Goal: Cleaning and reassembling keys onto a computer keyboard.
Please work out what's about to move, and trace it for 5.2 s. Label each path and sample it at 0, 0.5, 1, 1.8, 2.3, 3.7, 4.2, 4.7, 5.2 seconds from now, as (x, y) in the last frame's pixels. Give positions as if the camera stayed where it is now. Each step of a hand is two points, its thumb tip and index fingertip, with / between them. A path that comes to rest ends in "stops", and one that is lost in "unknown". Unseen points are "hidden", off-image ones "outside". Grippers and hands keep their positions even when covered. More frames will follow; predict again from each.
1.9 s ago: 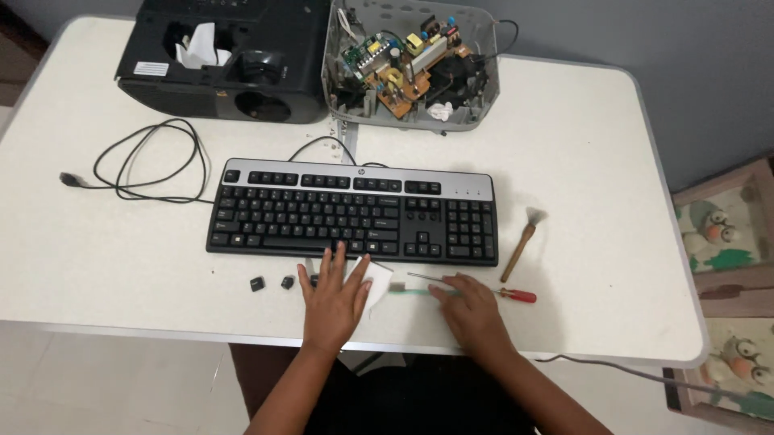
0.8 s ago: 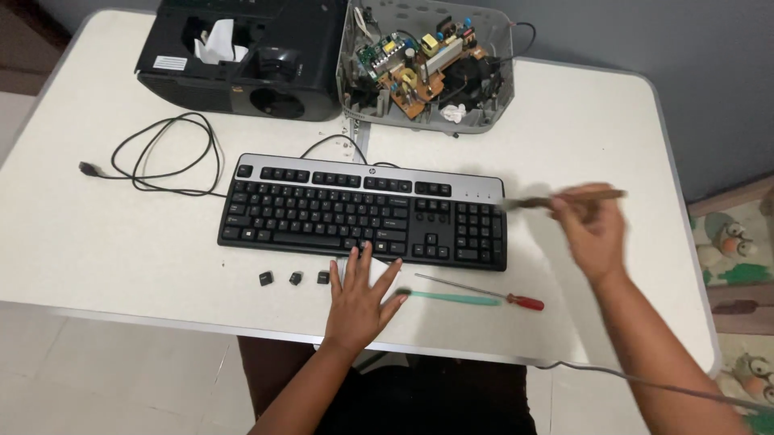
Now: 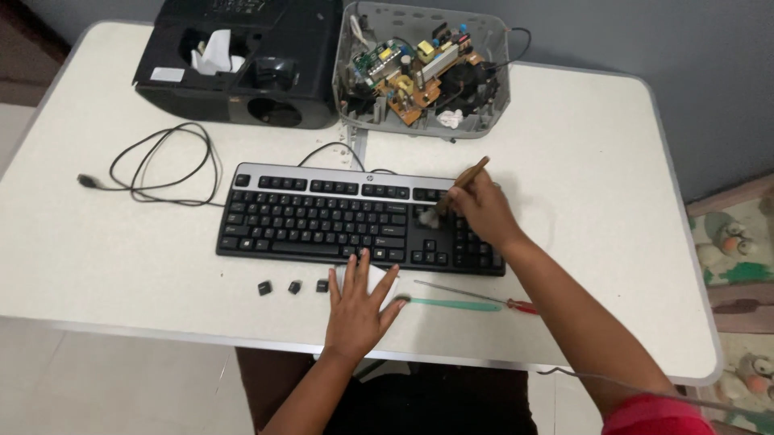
wooden-handled brush: (455, 191) (473, 183) (468, 192) (432, 212) (433, 188) (480, 185) (519, 209) (474, 206) (448, 205)
right hand: (452, 189)/(456, 185) (473, 177)/(476, 177) (469, 184)/(470, 185) (426, 216)/(430, 215) (431, 189)/(427, 188) (485, 175)/(494, 174) (517, 206)/(530, 201) (471, 205)/(480, 199) (450, 205)/(460, 202)

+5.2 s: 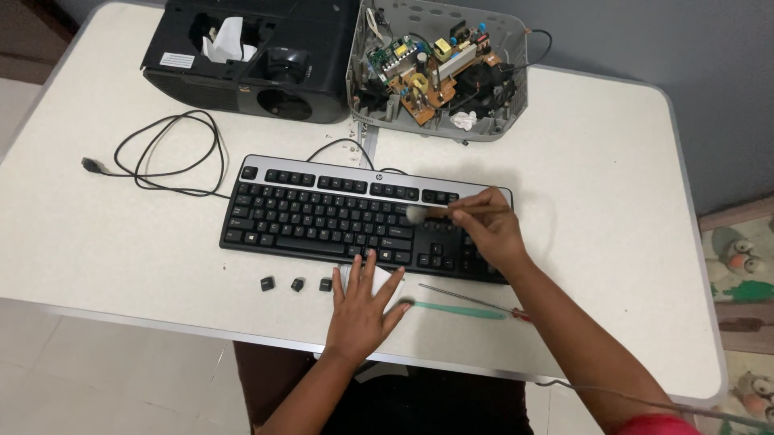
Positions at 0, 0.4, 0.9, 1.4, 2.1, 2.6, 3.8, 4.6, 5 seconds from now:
wooden-handled brush: (457, 213) (451, 217) (477, 215) (468, 202) (444, 204) (471, 207) (458, 205) (471, 206) (473, 198)
right hand: (459, 211)/(469, 209) (449, 215)/(459, 213) (475, 212)/(480, 208) (466, 200)/(465, 195) (442, 202)/(443, 191) (472, 206)/(472, 196) (453, 203)/(457, 198) (472, 203)/(472, 197) (475, 197)/(473, 191)

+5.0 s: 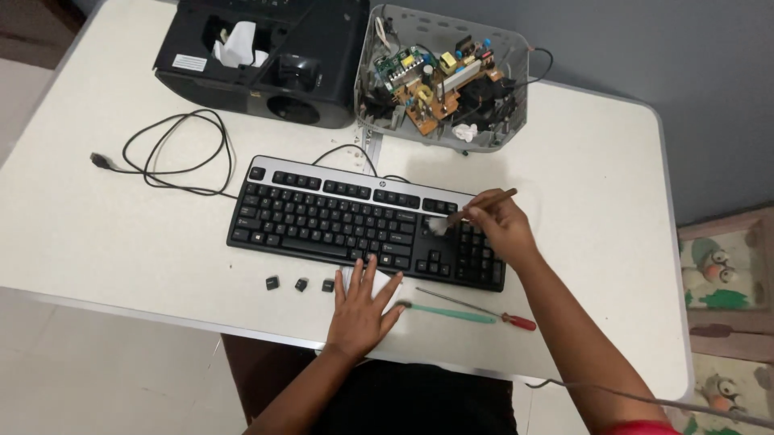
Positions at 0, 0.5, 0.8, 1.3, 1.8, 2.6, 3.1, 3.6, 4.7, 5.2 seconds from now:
wooden-handled brush: (472, 210) (492, 222) (580, 253) (529, 246) (517, 231) (513, 222) (522, 227) (526, 229) (553, 225) (543, 252)
left hand: (403, 307)/(400, 275) (403, 307)/(400, 273) (386, 307)/(387, 281) (303, 287)/(292, 264) (276, 255)/(251, 235) (219, 235)/(209, 226) (235, 238)/(224, 229) (236, 259)/(219, 242) (290, 301)/(286, 280) (278, 290)/(273, 271)
right hand: (474, 210)/(472, 204) (499, 217)/(498, 215) (599, 254)/(593, 259) (548, 254)/(539, 244) (528, 237)/(520, 225) (527, 228)/(515, 219) (541, 234)/(527, 225) (554, 242)/(535, 230) (566, 236)/(563, 230) (527, 279)/(536, 251)

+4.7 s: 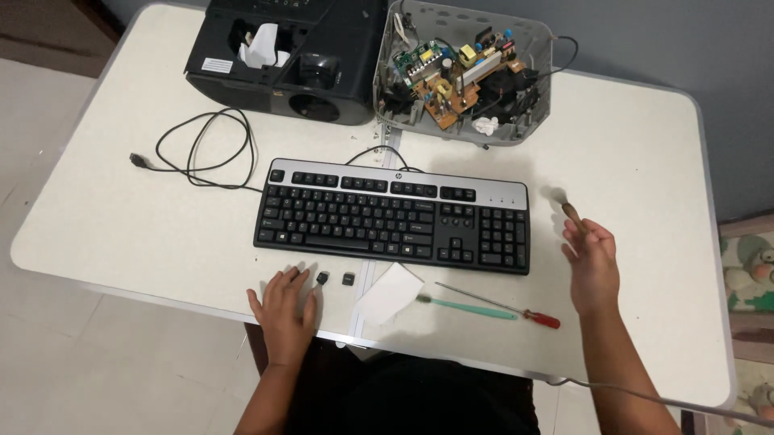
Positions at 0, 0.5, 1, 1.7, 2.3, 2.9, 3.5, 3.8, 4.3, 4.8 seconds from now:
wooden-handled brush: (576, 221) (566, 249) stops
green toothbrush: (467, 308) (467, 308) (467, 308) (463, 306) (483, 290) (502, 255) (518, 409) (446, 313) (451, 308) (462, 302)
black keycap: hidden (295, 275) (348, 271) (410, 283) (413, 279) (417, 281) (410, 301) (410, 287) (415, 282) (418, 283)
left hand: (310, 295)/(307, 274) (300, 284)/(295, 266) (344, 279)/(343, 261) (406, 291)/(411, 270) (417, 292)/(414, 271) (421, 294)/(418, 273) (413, 312)/(410, 292) (415, 303)/(410, 281) (416, 292)/(412, 273) (421, 296)/(420, 272)
right hand: (591, 233)/(587, 226) (550, 277)/(559, 248) (516, 293)/(510, 275) (464, 318)/(468, 308) (490, 295)/(485, 298) (514, 266)/(506, 263) (507, 400)/(498, 409) (449, 327)/(440, 301) (455, 323)/(446, 299) (464, 318)/(453, 296)

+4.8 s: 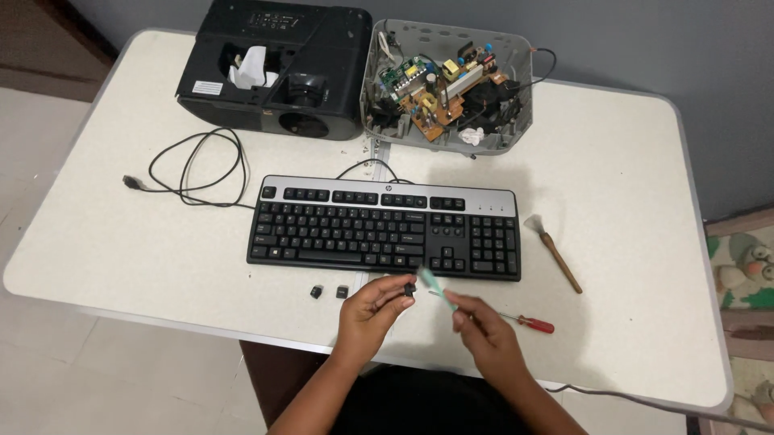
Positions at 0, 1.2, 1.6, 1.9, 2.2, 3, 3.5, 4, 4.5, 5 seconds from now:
green toothbrush: (452, 306) (440, 311) (442, 307) (449, 297) (444, 320) (447, 315) stops
black keycap: (409, 289) (414, 280) (413, 275) (410, 272) (407, 274) (425, 289) (427, 294) (464, 265) (491, 242) (441, 227)
left hand: (411, 301)/(409, 277) (417, 289)/(412, 272) (410, 281)/(408, 272) (403, 278)/(399, 277) (400, 280)/(396, 279) (417, 291)/(416, 282) (419, 300)/(423, 288) (403, 325)/(409, 320) (425, 251)/(427, 240) (425, 249)/(432, 228)
right hand: (455, 322)/(444, 300) (449, 318)/(438, 302) (448, 314)/(437, 295) (452, 304)/(443, 283) (442, 329)/(431, 312) (433, 300)/(426, 278) (428, 305)/(431, 287) (589, 421)/(587, 414) (492, 253)/(499, 235) (442, 232)/(442, 220)

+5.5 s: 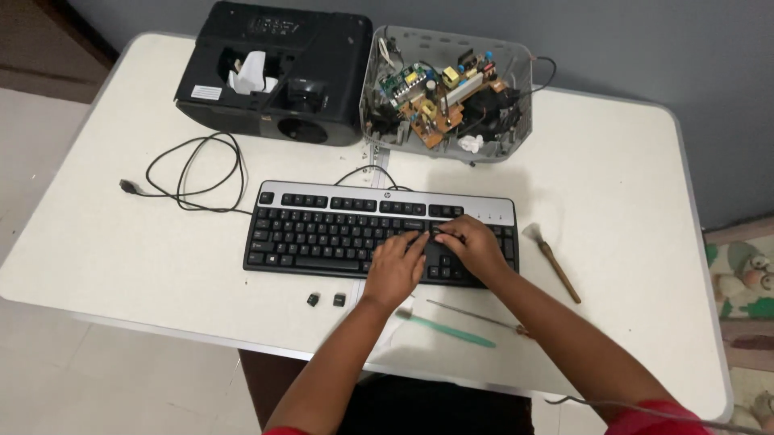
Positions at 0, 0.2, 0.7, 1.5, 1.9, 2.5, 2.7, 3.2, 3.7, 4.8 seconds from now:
black keycap: (313, 300) (313, 300) (313, 300) (313, 300) (313, 300) (313, 300) (313, 300) (313, 300) (313, 300) (365, 299)
left hand: (422, 258)/(428, 236) (422, 258)/(427, 236) (421, 258)/(427, 235) (421, 260)/(424, 237) (420, 258)/(423, 238) (420, 258)/(428, 235) (419, 258)/(430, 237) (420, 262)/(431, 240) (410, 258)/(417, 234) (365, 311)/(362, 286)
right hand: (438, 235)/(440, 226) (439, 237)/(439, 228) (438, 241)/(435, 232) (436, 233)/(437, 228) (437, 232)/(439, 228) (435, 242)/(436, 234) (435, 242)/(438, 235) (446, 260)/(434, 243) (456, 241)/(441, 239) (485, 397)/(479, 386)

